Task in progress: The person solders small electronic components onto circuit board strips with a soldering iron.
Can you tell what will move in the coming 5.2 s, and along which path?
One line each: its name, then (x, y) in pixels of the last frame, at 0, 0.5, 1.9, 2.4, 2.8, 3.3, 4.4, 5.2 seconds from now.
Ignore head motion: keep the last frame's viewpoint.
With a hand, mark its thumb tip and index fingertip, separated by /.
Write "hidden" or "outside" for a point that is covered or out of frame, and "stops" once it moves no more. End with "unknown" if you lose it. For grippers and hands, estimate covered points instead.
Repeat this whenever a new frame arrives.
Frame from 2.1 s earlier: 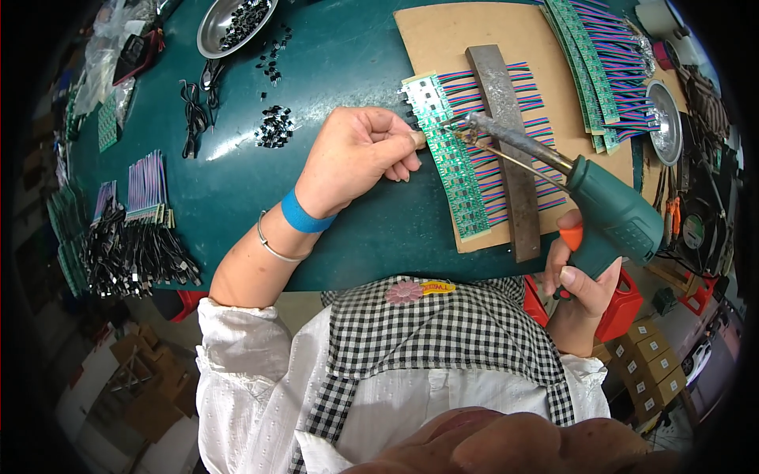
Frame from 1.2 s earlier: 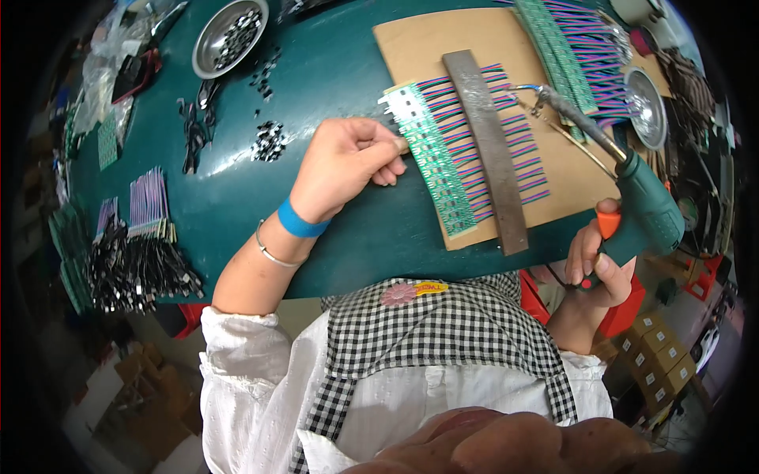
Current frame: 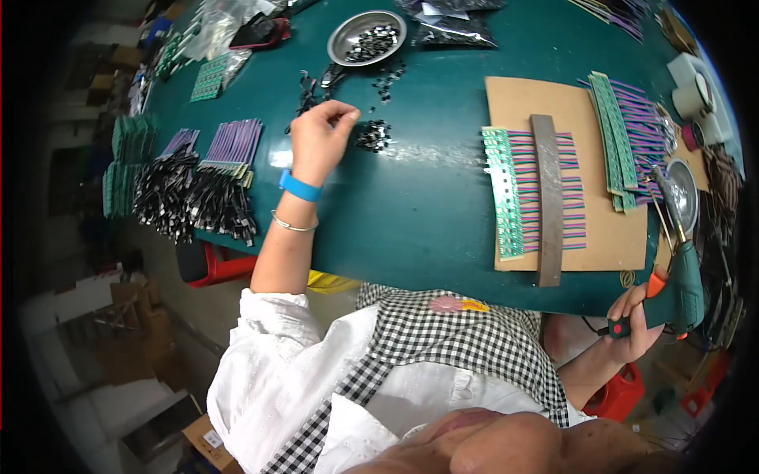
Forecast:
green soldering gun: (684, 267) (645, 238) (577, 195) (563, 206) (603, 226) (604, 259) (594, 259) (622, 264)
small black electronic component: hidden hidden (524, 268) (510, 264) (491, 189) (490, 184) hidden (492, 182)
left hand: (357, 113)/(353, 110) (392, 128)/(382, 126) (502, 280)/(521, 268) (496, 266)/(499, 262) (484, 191)/(483, 198) (483, 181)/(482, 191) unknown
right hand: (642, 303)/(659, 262) (601, 290)/(619, 242) (528, 265)/(554, 210) (517, 264)/(528, 248) (552, 273)/(571, 233) (572, 305)/(588, 261) (563, 301)/(579, 262) (584, 310)/(595, 271)

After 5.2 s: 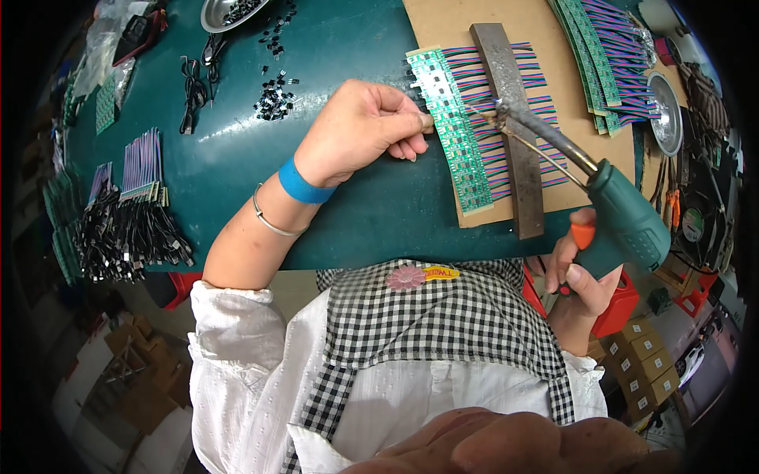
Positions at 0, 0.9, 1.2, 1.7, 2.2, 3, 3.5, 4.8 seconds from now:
green soldering gun: (614, 204) (621, 190) (619, 191) (613, 189) (586, 162) (579, 167) (611, 184) (579, 213)
small black electronic component: hidden hidden hidden hidden hidden (494, 244) (433, 141) (432, 135)
left hand: (430, 117)/(428, 129) (311, 78)/(301, 72) (305, 84)/(293, 78) (293, 76)/(285, 71) (481, 215)/(489, 203) (483, 258)/(481, 247) (427, 144)/(427, 151) (425, 131)/(426, 142)
right hand: (575, 263)/(580, 210) (583, 261)/(585, 196) (582, 260)/(588, 195) (575, 262)/(579, 198) (533, 251)/(544, 175) (507, 241)/(541, 166) (545, 240)/(571, 174) (544, 271)/(557, 218)

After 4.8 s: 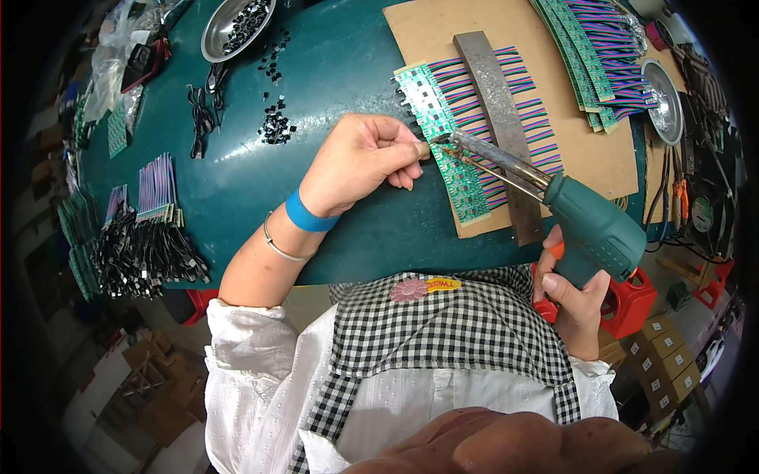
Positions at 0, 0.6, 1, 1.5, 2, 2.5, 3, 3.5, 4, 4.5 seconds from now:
green soldering gun: (581, 216) (583, 218) (605, 217) (634, 216) (695, 191) (694, 192) (680, 194) (613, 162) (586, 161) (579, 159)
small black electronic component: (429, 148) (430, 148) (433, 146) (430, 146) (414, 153) (427, 142) (427, 142) hidden hidden hidden
left hand: (421, 145)/(424, 156) (424, 146)/(424, 154) (426, 145)/(426, 153) (428, 144)/(428, 153) (410, 146)/(410, 158) (298, 106)/(299, 107) (272, 90)/(261, 90) (479, 215)/(482, 200) (500, 265)/(499, 254) (499, 270)/(490, 248)
right hand: (548, 277)/(559, 222) (546, 278)/(559, 225) (564, 281)/(576, 223) (588, 277)/(598, 212) (666, 196)/(675, 180) (656, 224)/(667, 185) (633, 245)/(647, 188) (543, 243)/(567, 164) (513, 245)/(550, 169) (510, 241)/(544, 173)

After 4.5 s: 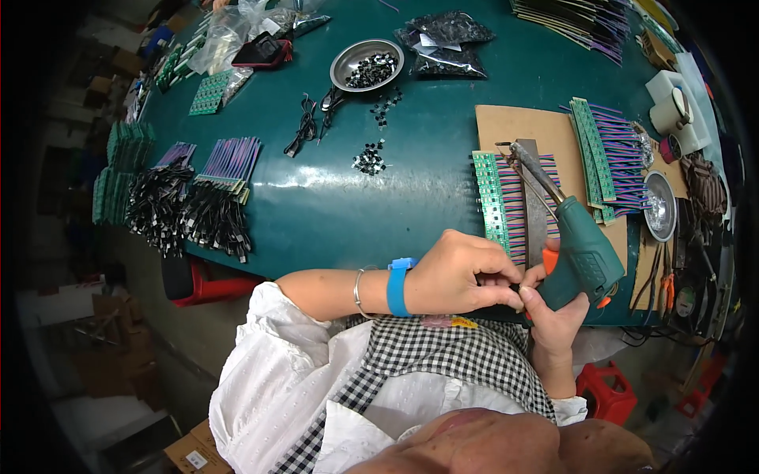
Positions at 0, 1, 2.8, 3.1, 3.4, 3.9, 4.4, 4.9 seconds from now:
green soldering gun: (581, 233) (593, 281) (579, 294) (579, 295) (593, 294) (594, 285) (608, 281) (607, 281)
small black electronic component: (516, 288) (478, 225) (480, 223) (481, 225) (480, 224) (478, 222) (482, 223) hidden
left hand: (515, 300)/(512, 283) (475, 221)/(472, 228) stops
right hand: (524, 289)/(556, 242) (561, 322)/(575, 281) (543, 336)/(557, 299) (540, 338)/(554, 311) (556, 338)/(566, 301) (559, 333)/(568, 290) (574, 330)/(582, 285) (571, 330)/(581, 287)

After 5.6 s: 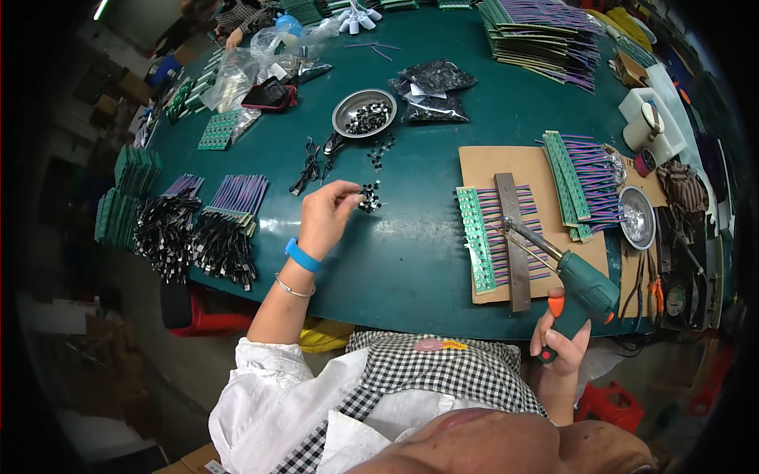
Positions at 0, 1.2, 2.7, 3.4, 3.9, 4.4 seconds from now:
green soldering gun: (580, 278) (552, 260) (575, 317) (573, 316) stops
small black electronic component: (362, 193) (500, 313) (468, 259) stops
left hand: (359, 198)/(355, 193) (492, 318)/(492, 310) (463, 255)/(462, 262) stops
right hand: (551, 332)/(556, 288) (506, 312)/(530, 269) (542, 355)/(551, 319) (540, 355)/(547, 319) (539, 355)/(545, 321) (537, 353)/(542, 324)

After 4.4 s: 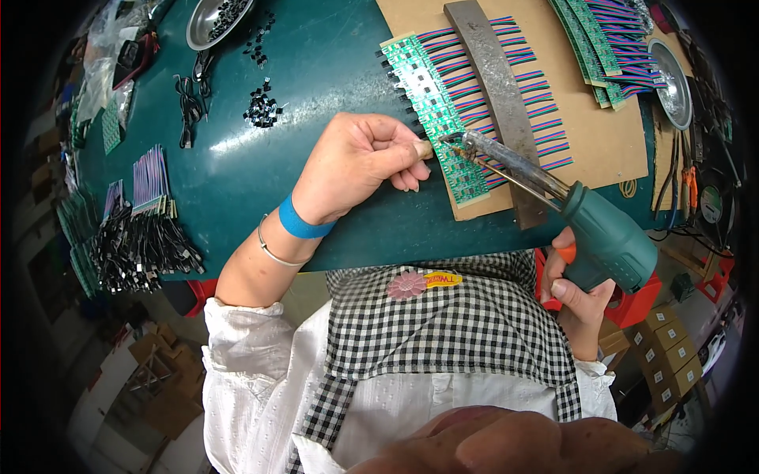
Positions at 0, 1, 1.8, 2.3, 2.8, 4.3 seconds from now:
green soldering gun: (596, 225) (594, 222) (595, 219) (607, 230) (598, 220) (611, 216)
right hand: (556, 282)/(561, 232) (553, 281)/(562, 228) (557, 279)/(563, 228) (563, 284)/(571, 234) (560, 279)/(566, 224) (569, 278)/(576, 220)

